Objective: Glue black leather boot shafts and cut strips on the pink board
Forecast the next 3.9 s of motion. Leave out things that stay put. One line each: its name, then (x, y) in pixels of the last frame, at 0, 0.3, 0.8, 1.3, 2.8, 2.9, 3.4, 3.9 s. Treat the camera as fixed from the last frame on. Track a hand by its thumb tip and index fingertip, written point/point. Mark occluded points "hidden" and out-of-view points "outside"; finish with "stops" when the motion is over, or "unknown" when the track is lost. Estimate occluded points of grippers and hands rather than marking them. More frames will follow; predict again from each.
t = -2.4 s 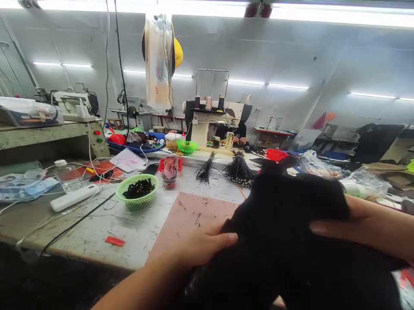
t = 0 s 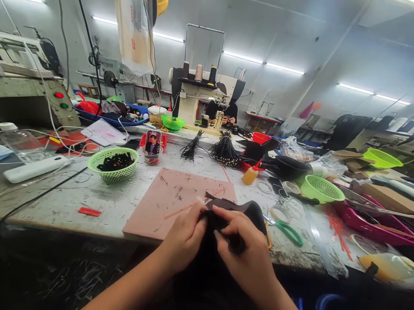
black leather boot shaft: (217, 243) (214, 245) (212, 249) (213, 253) (211, 255) (211, 256) (202, 262) (217, 268)
left hand: (204, 216)/(213, 216) (204, 213)/(210, 221) (207, 214)/(214, 223) (208, 216)/(212, 228) (212, 219)/(224, 224) (213, 219)/(223, 225) (208, 231)/(218, 211) (197, 259)/(209, 225)
right hand: (224, 234)/(225, 240) (221, 233)/(224, 241) (219, 233)/(222, 242) (219, 231)/(223, 237) (220, 230)/(218, 236) (219, 231)/(215, 236) (214, 281)/(193, 248) (207, 246)/(205, 249)

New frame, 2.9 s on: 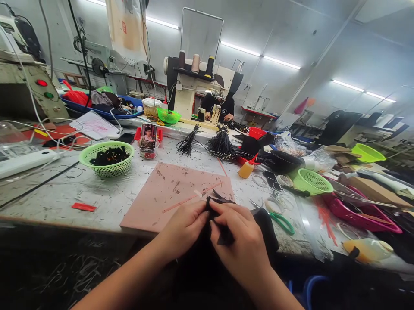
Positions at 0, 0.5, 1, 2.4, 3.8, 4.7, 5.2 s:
black leather boot shaft: (210, 246) (202, 252) (216, 258) (222, 260) (227, 256) (232, 253) (233, 257)
left hand: (212, 211)/(221, 217) (206, 223)/(216, 204) (196, 251)/(208, 218) (209, 230)/(208, 226) (209, 225)/(210, 230) (216, 227)/(222, 224) (222, 224)/(226, 230)
right hand: (218, 222)/(215, 228) (214, 270)/(193, 240) (206, 238)/(204, 241) (212, 222)/(214, 225) (220, 216)/(223, 220) (225, 215)/(228, 220) (226, 217)/(225, 224)

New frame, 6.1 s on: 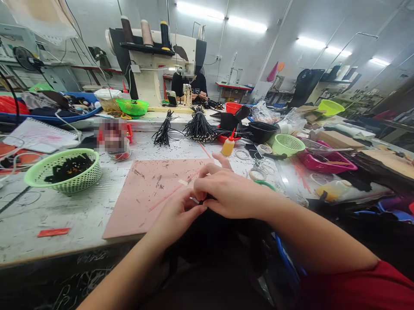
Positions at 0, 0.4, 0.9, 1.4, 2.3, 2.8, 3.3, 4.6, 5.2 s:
black leather boot shaft: (217, 236) (218, 224) (217, 224) (205, 230) (201, 234) (176, 268) (169, 256) outside outside
left hand: (207, 206)/(207, 204) (203, 207)/(207, 203) (199, 206)/(203, 202) (194, 198)/(191, 207) (165, 249)/(164, 192) unknown
right hand: (208, 199)/(203, 203) (205, 183)/(205, 186) (200, 181)/(202, 186) (189, 188)/(188, 192) (217, 220)/(222, 223) outside/(174, 301) (168, 289)/(169, 292) (126, 293)/(139, 298) (120, 296)/outside

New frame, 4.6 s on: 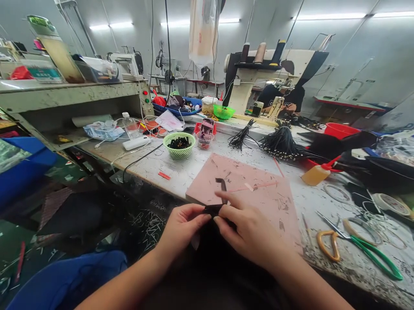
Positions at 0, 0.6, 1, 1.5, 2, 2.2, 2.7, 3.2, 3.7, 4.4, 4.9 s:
black leather boot shaft: (213, 248) (212, 244) (213, 244) (213, 241) (219, 242) (219, 243) (219, 237) (219, 235) (220, 235) (221, 231) (221, 231)
left hand: (211, 215)/(213, 209) (209, 210)/(212, 203) (208, 207)/(212, 205) (209, 205)/(213, 205) (209, 204)/(215, 203) (210, 205)/(215, 205) (207, 200)/(207, 202) (206, 195)/(203, 204) (208, 198)/(205, 204) (209, 197)/(203, 197) (209, 196)/(201, 199)
right hand: (219, 217)/(222, 227) (216, 216)/(221, 227) (217, 213)/(220, 224) (218, 210)/(220, 221) (223, 207)/(227, 219) (222, 206)/(227, 218) (221, 209)/(227, 213) (219, 203)/(227, 211) (217, 200)/(226, 207) (226, 202)/(229, 204) (226, 197)/(230, 200)

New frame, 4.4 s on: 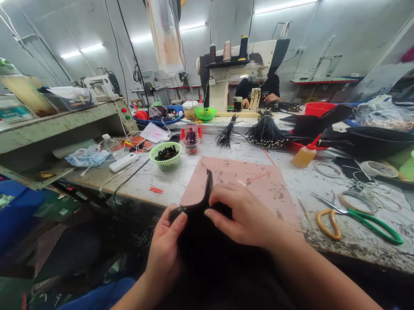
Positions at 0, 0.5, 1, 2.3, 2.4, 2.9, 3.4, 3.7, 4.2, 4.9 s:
black leather boot shaft: (207, 246) (208, 246) (207, 236) (210, 232) (211, 232) (208, 237) (209, 235) (209, 234) (209, 231) (213, 230)
left hand: (190, 212)/(186, 212) (190, 211)/(185, 215) (195, 217)/(208, 208) (205, 213)/(212, 206) (205, 213)/(212, 205) (207, 214)/(219, 202) (207, 215)/(219, 204) (207, 215)/(218, 207) (209, 207)/(217, 199) (211, 204)/(220, 202)
right hand: (209, 213)/(213, 214) (210, 207)/(214, 209) (211, 210)/(218, 209) (216, 199)/(221, 204) (215, 200)/(221, 204) (211, 215)/(217, 217) (213, 205)/(221, 207) (214, 202)/(223, 206) (214, 205)/(218, 206) (217, 198)/(221, 205)

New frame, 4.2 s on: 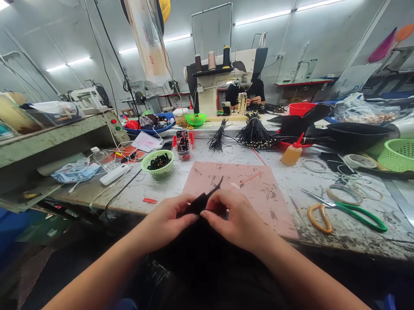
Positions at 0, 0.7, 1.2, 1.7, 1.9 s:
left hand: (201, 216)/(209, 206) (202, 213)/(211, 209) (202, 215)/(212, 208) (203, 212)/(204, 219) (202, 213)/(203, 225)
right hand: (205, 214)/(209, 214) (208, 206)/(212, 213) (207, 208)/(213, 213) (209, 210)/(207, 194) (207, 214)/(207, 213)

